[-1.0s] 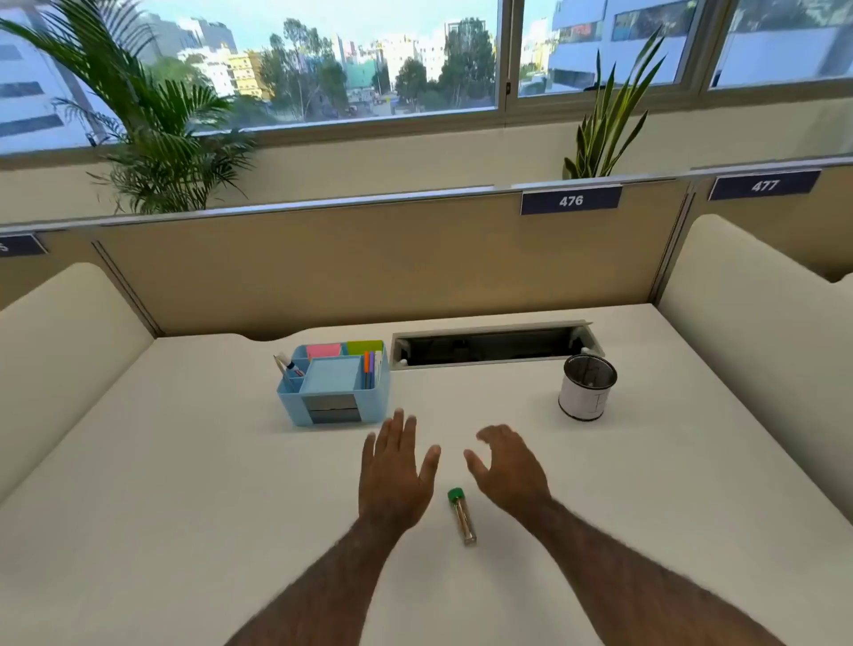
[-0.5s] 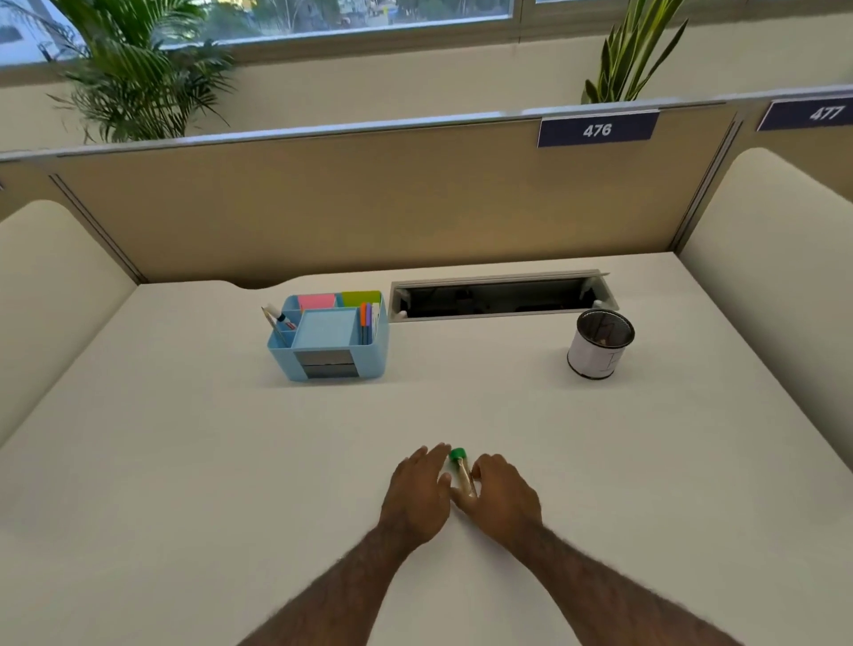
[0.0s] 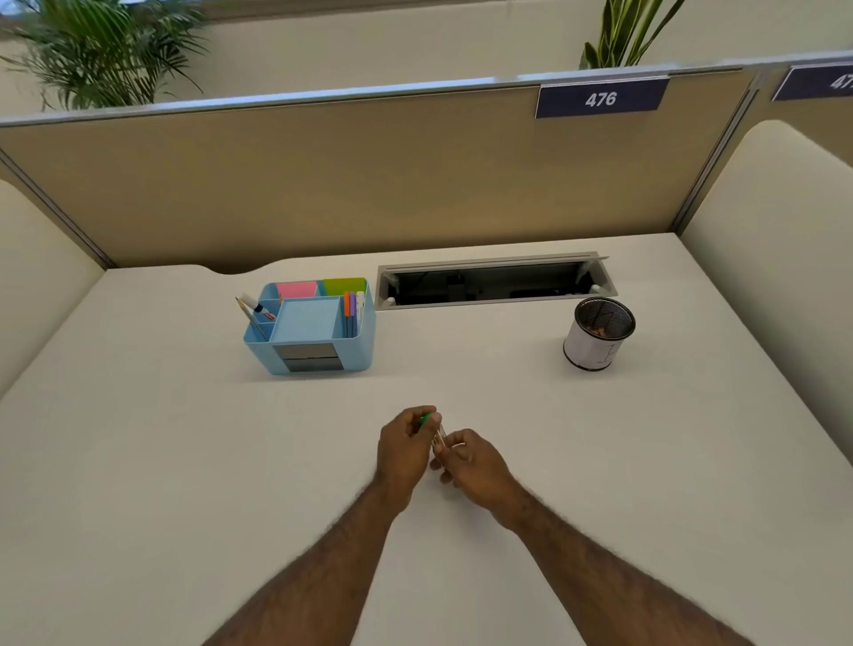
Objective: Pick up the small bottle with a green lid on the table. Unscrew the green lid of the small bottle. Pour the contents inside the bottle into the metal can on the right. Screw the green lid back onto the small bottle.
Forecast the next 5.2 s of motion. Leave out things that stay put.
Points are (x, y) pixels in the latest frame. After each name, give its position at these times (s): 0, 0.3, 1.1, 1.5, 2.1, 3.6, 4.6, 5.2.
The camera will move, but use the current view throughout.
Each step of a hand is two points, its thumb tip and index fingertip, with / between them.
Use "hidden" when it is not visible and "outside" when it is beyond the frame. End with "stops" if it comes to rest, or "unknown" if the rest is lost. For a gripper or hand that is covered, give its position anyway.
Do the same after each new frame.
small clear tube bottle: (441, 437) (444, 432) (445, 438) (443, 438) (570, 323) (523, 370) (441, 436) (433, 436)
right hand: (436, 441)/(440, 450) (441, 434)/(437, 443) (440, 443)/(445, 458) (444, 451)/(446, 458) (569, 330)/(579, 314) (524, 369)/(510, 376) (445, 436)/(436, 439) (426, 435)/(434, 435)

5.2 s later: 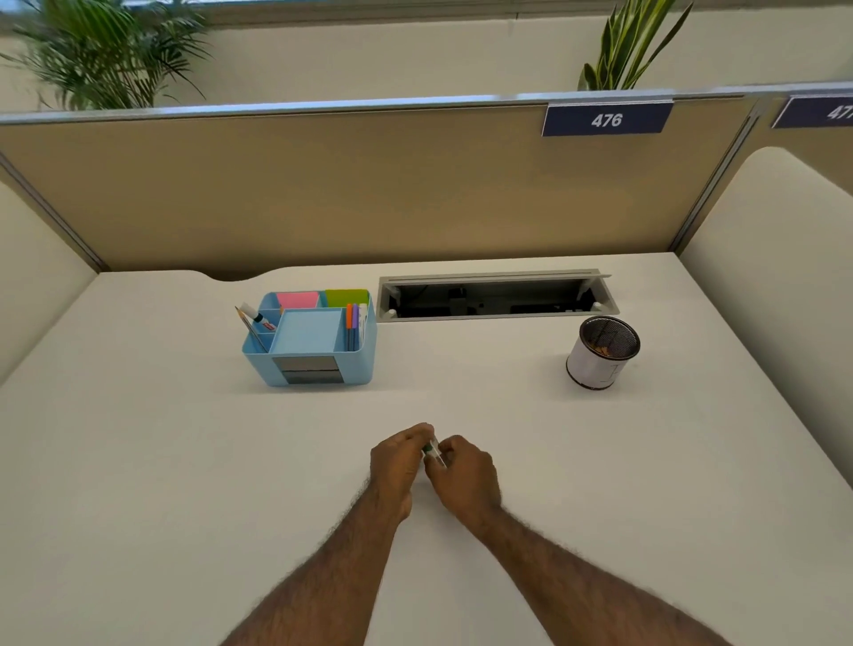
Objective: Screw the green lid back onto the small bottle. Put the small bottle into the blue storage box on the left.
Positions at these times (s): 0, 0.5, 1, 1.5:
small clear tube bottle: (437, 456) (382, 318) (303, 320) (301, 329)
green bottle lid: (426, 448) (380, 334) (324, 320) (321, 330)
left hand: (431, 434)/(431, 429) (336, 377)/(306, 345) (323, 374)/(298, 340) (326, 372)/(300, 339)
right hand: (429, 454)/(437, 454) (362, 351)/(376, 326) (318, 326)/(321, 315) (323, 327)/(342, 302)

